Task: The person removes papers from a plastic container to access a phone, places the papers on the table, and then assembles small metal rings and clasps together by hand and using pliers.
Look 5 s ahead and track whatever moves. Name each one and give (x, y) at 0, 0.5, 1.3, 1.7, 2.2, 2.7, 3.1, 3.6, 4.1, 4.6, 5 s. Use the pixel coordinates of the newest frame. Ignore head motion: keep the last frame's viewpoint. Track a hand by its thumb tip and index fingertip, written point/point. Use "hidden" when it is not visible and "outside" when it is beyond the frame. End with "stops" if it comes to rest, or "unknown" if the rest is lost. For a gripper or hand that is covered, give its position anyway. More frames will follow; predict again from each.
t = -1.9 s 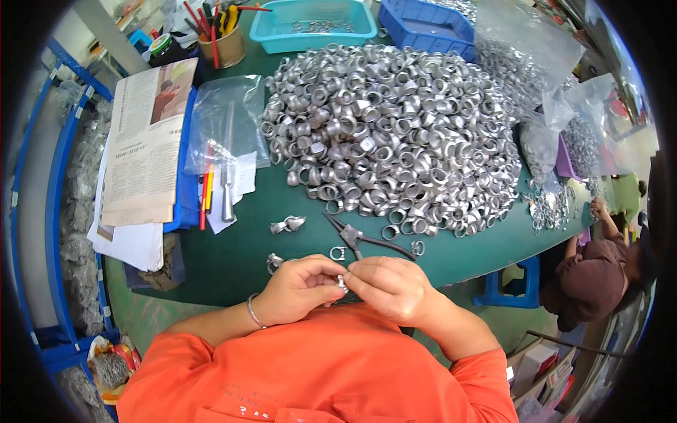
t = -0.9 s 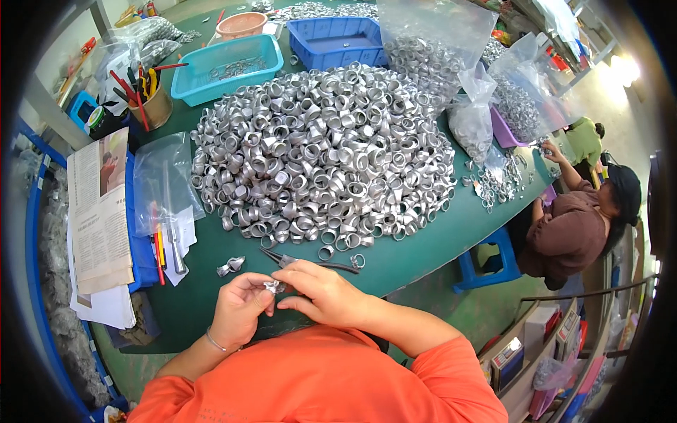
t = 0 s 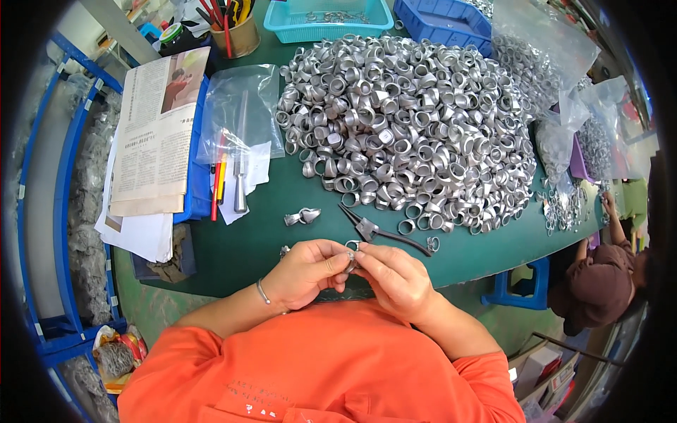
linked pair of slim silver rings: (351, 260) (352, 261) (354, 269) (355, 272) (356, 271) (353, 264) (354, 266) (356, 263) (355, 275) (354, 259) (362, 259)
left hand: (345, 254)/(354, 256) (343, 257)/(353, 260) (346, 269)/(353, 267) (346, 277)/(355, 262) (347, 279)/(348, 275) (344, 268)/(346, 266) (343, 268)/(341, 266) (344, 263)/(348, 275) (346, 263)/(346, 286) (341, 244)/(339, 272) (347, 243)/(344, 271)
right hand: (363, 268)/(361, 256) (361, 273)/(364, 252) (362, 274)/(364, 255) (368, 276)/(369, 267) (372, 276)/(369, 270) (369, 281)/(358, 271) (359, 273)/(365, 262) (363, 267)/(364, 256) (370, 277)/(368, 271) (360, 272)/(358, 252) (363, 268)/(368, 239)

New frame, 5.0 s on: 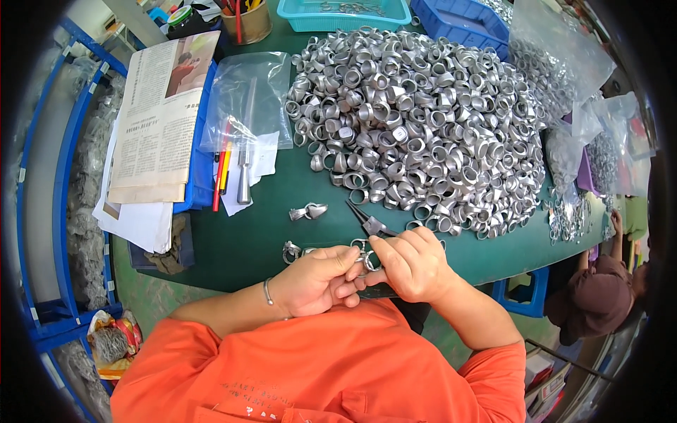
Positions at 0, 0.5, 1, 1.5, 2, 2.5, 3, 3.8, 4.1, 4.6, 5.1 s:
linked pair of slim silver rings: (368, 259) (343, 242) (335, 230) (294, 211) (285, 235) hidden hidden hidden hidden hidden hidden
linked pair of wide silver rings: (308, 211) (308, 211) (308, 211) (308, 211) (316, 213) (295, 208) (310, 213) (315, 202) (319, 206) (321, 219) (327, 225)
dark-handled pliers: (373, 226) (373, 226) (373, 226) (373, 226) (373, 226) (373, 226) (373, 226) (405, 236) (378, 247) (360, 249) (351, 252)
left hand: (353, 242)/(349, 271) (328, 246)/(336, 245) (325, 238)/(344, 218) (294, 227)/(297, 200) (289, 242)/(284, 211) (303, 217)/(296, 215) (305, 214)/(309, 196) (303, 205)/(318, 182) (307, 213)/(317, 186) (310, 224)/(320, 192) (318, 238)/(312, 198)
right hand: (367, 268)/(376, 238) (380, 266)/(397, 234) (393, 258)/(400, 239) (385, 249)/(390, 226) (344, 217)/(338, 204) (377, 261)/(392, 226) (395, 300)/(408, 236) (390, 298)/(394, 250) (376, 271)/(385, 235) (356, 254)/(356, 225) (350, 259)/(343, 232)

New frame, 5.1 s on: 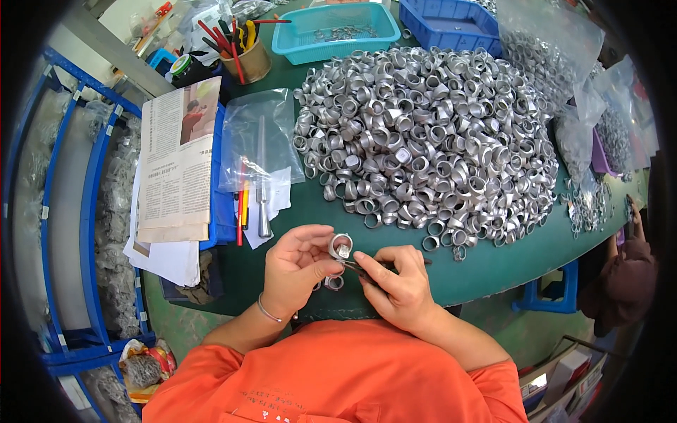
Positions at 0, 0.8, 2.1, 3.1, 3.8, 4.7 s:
linked pair of wide silver rings: (340, 252) (329, 266) (327, 243) (313, 241) (320, 252) (324, 239)
dark-handled pliers: (368, 274) (357, 273) (366, 266) (378, 253) (380, 264) (392, 253)
left hand: (334, 264)/(326, 227) (336, 287)/(322, 240) (330, 261)/(322, 220) (298, 236)/(310, 218) (320, 266)/(316, 224) (343, 290)/(344, 274)
right hand: (369, 280)/(357, 256) (355, 287)/(366, 240) (393, 300)/(366, 264) (402, 289)/(390, 243) (407, 295)/(393, 250) (408, 285)/(414, 247)

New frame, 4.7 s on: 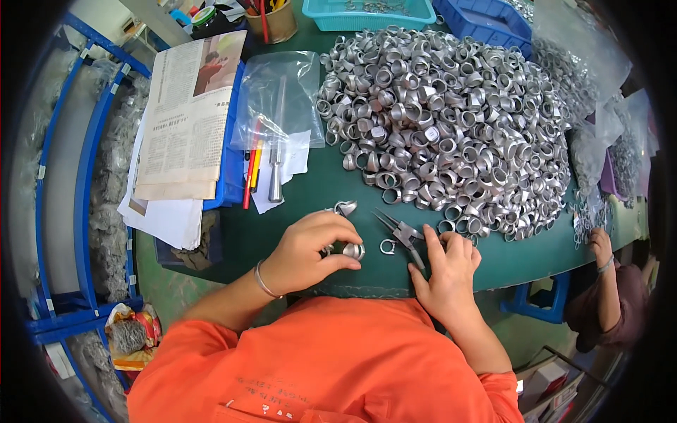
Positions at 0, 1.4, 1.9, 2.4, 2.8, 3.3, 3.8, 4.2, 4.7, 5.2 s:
chunky silver ring: (353, 251) (386, 288) (364, 252) (344, 242) (356, 283) (373, 283) (364, 283) (347, 278) stops
left hand: (354, 266)/(357, 249) (381, 279)/(383, 291) (359, 261)/(358, 266) (347, 249)/(354, 220) (354, 284)/(363, 268) (373, 286)/(374, 273) (372, 282)/(370, 268) (356, 277)/(351, 266) (355, 282)/(347, 272) (358, 282)/(348, 271)
right hand: (416, 269)/(428, 230) (368, 293)/(383, 263) (389, 280)/(405, 249) (421, 268)/(435, 236) (429, 266)/(439, 241) (430, 270)/(456, 242) (426, 262)/(445, 234) (359, 270)/(370, 274) (354, 267)/(364, 272) (358, 268)/(362, 271)

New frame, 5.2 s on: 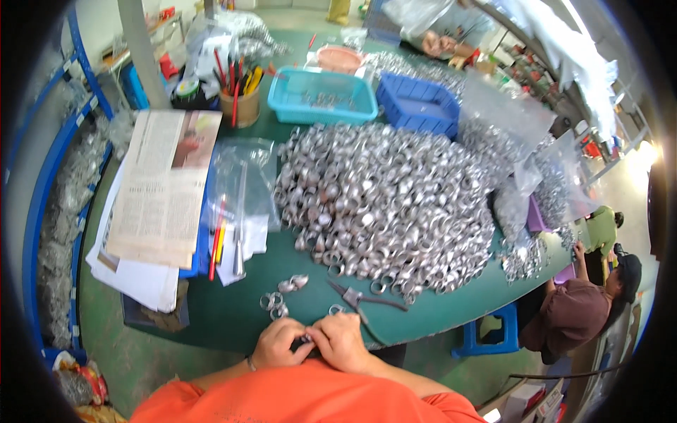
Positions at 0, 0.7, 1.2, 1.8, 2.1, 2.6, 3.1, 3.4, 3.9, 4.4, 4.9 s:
chunky silver ring: (306, 337) (315, 336) (312, 361) (303, 292) (326, 292) (320, 288) (302, 305) stops
small silver signet ring: hidden hidden hidden hidden (382, 116) (387, 133) (379, 198) (360, 238) (353, 239) stops
left hand: (313, 342)/(303, 333) (314, 338)/(318, 348) (319, 377)/(316, 368) (310, 299)/(315, 287) (329, 302)/(327, 288) (328, 298)/(325, 286) (343, 255)/(341, 241) (347, 240)/(349, 234) (340, 241)/(343, 240) stops
right hand: (311, 330)/(315, 332) (321, 351)/(321, 343) (321, 383)/(334, 370) (369, 316)/(375, 301) (401, 163)/(408, 154) (386, 138)/(387, 127) (378, 208)/(394, 180) (361, 247)/(379, 211) (354, 248)/(370, 218) (356, 248)/(373, 223) (362, 247)/(369, 228)

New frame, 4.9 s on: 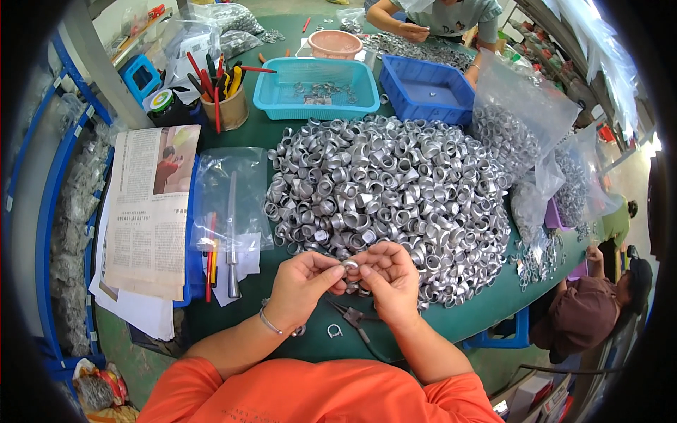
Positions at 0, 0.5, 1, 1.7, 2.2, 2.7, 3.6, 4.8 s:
right hand: (362, 269)/(371, 248) (361, 270)/(371, 252) (359, 275)/(374, 253) (356, 280)/(369, 257) (358, 280)/(374, 258) (359, 274)/(363, 257) (357, 273)/(355, 262) (363, 143)/(368, 132)

